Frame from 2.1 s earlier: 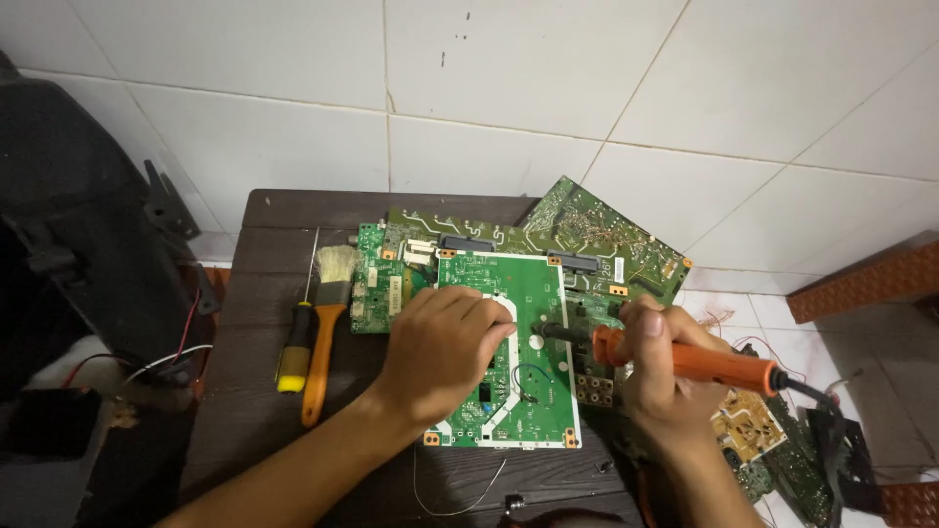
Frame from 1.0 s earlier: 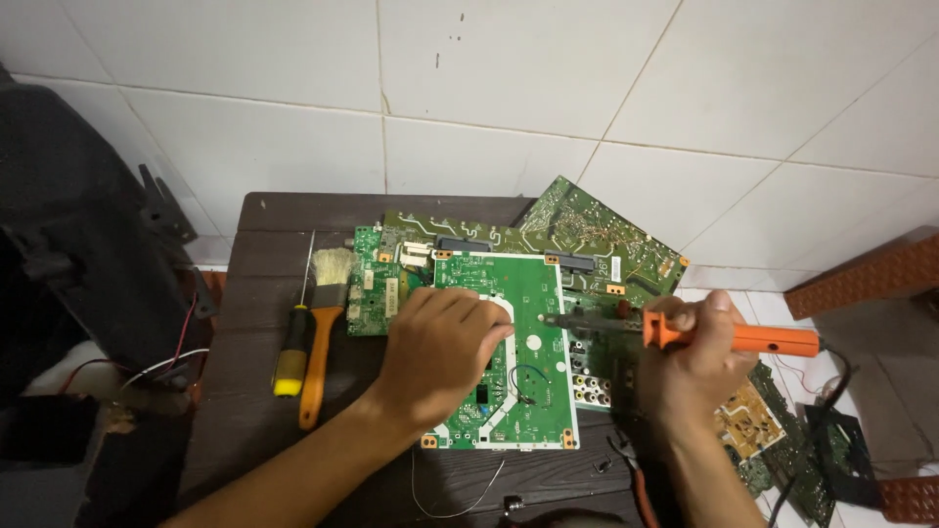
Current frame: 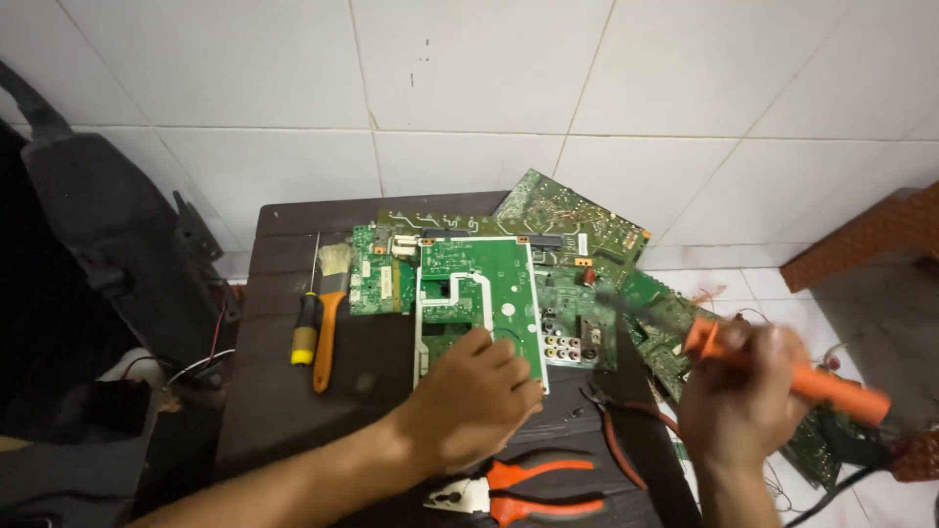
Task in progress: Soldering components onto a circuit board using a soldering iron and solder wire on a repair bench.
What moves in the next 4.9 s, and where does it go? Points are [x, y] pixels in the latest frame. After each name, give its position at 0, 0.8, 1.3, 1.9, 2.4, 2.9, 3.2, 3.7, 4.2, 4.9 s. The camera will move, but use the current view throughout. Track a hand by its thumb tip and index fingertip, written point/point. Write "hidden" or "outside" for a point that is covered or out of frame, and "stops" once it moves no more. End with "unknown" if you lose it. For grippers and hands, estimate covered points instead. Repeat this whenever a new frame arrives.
orange soldering iron: [734, 352] [687, 450] [689, 454] [686, 454] [685, 454] [686, 452] [701, 425] [644, 261] [625, 280] [612, 283]
thin solder wire: [452, 446] [470, 438] [469, 439] [482, 420] hidden hidden hidden hidden [498, 286] [496, 293]
left hand: [541, 405]/[518, 398] [465, 445]/[455, 444] [459, 450]/[449, 455] [482, 431]/[469, 429] [481, 423]/[470, 431] [457, 388]/[462, 387] [480, 321]/[496, 319] [490, 284]/[498, 287] [490, 285]/[491, 280] [484, 287]/[480, 283]
right hand: [769, 332]/[758, 357] [722, 443]/[696, 449] [722, 448]/[696, 455] [718, 446]/[695, 456] [717, 448]/[694, 452] [726, 448]/[694, 446] [742, 412]/[727, 430] [673, 221]/[654, 253] [664, 245]/[637, 279] [641, 245]/[620, 271]

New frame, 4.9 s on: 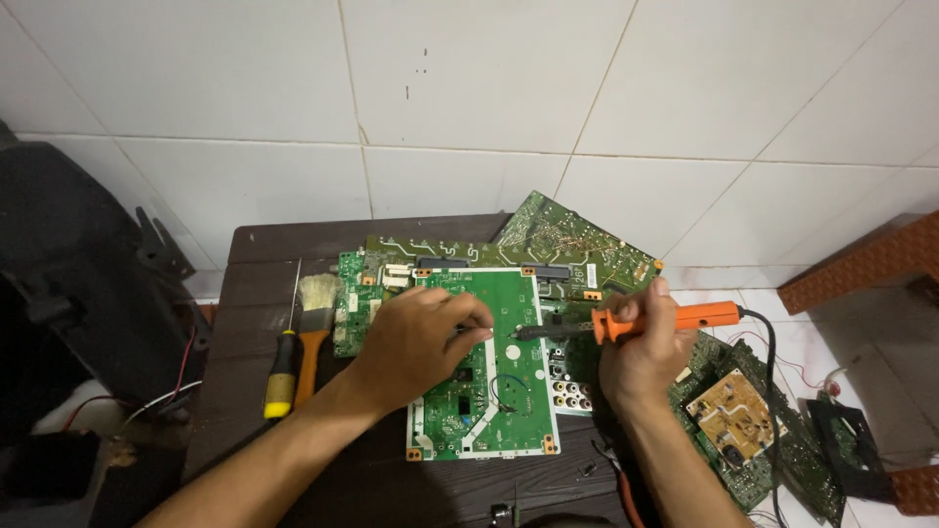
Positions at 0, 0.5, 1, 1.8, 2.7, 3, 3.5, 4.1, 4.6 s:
orange soldering iron: [628, 323] [628, 322] [625, 320] [625, 321] [627, 321] [630, 320] [639, 319] [647, 318] [649, 320]
left hand: [487, 328]/[482, 322] [488, 329]/[484, 324] [489, 329]/[487, 324] [493, 333]/[488, 324] [495, 329]/[488, 323] [498, 341]/[497, 338] [493, 498]/[501, 482] [525, 504]/[503, 519] [583, 518]/[553, 515]
right hand: [661, 282]/[636, 310] [661, 282]/[638, 308] [660, 282]/[638, 306] [658, 285]/[640, 304] [665, 285]/[640, 306] [673, 283]/[641, 308] [683, 284]/[652, 312] [690, 282]/[657, 313] [695, 284]/[660, 316]

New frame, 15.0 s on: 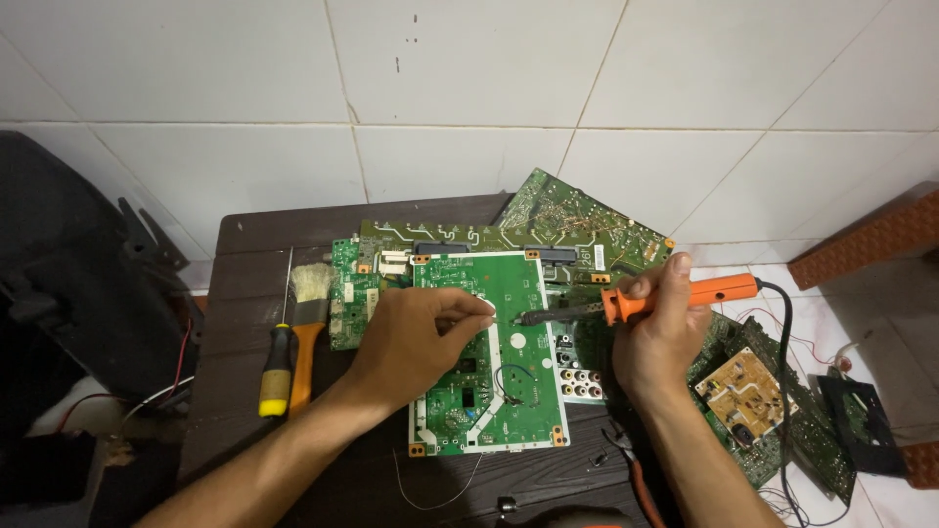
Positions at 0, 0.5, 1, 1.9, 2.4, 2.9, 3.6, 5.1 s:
orange soldering iron: [638, 304] [639, 303] [655, 301] [647, 288] [643, 290] [652, 297] [670, 311] [666, 307]
thin solder wire: [436, 507] [436, 507] [436, 507] [436, 507] [436, 507] [436, 507] [455, 515] [462, 491]
left hand: [481, 319]/[493, 312] [479, 319]/[492, 312] [479, 321]/[492, 306] [461, 325]/[486, 324] [482, 321]/[486, 305] outside outside [607, 465]/[587, 458]
right hand: [684, 261]/[647, 285] [691, 258]/[642, 289] [729, 269]/[667, 294] [659, 273]/[638, 261] [657, 271]/[637, 251] [657, 282]/[659, 255] [666, 303]/[670, 269] [658, 297]/[665, 264]

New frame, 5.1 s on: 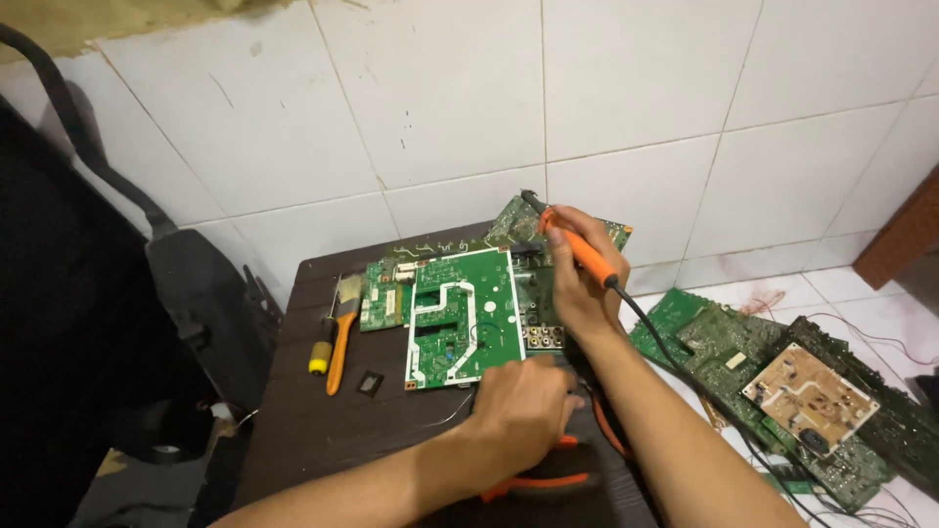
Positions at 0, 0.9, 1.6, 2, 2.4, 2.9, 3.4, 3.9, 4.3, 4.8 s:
orange soldering iron: [566, 239] [562, 240] [572, 244] [583, 253] [580, 254] [570, 261] [588, 255] [584, 256] stops
left hand: [577, 403]/[563, 402] [509, 332]/[522, 314] [440, 310]/[446, 300] [441, 320]/[446, 310] [431, 291]/[444, 280] [442, 282]/[450, 264] [425, 386]/[420, 414] [428, 417]/[421, 428] [431, 411]/[426, 416] [426, 294]/[430, 291]
right hand: [553, 230]/[559, 209] [552, 230]/[554, 209] [584, 214]/[561, 231] [611, 214]/[577, 243] [605, 214]/[572, 246] [592, 221]/[567, 251] [613, 220]/[588, 244] [604, 219]/[578, 249] stops

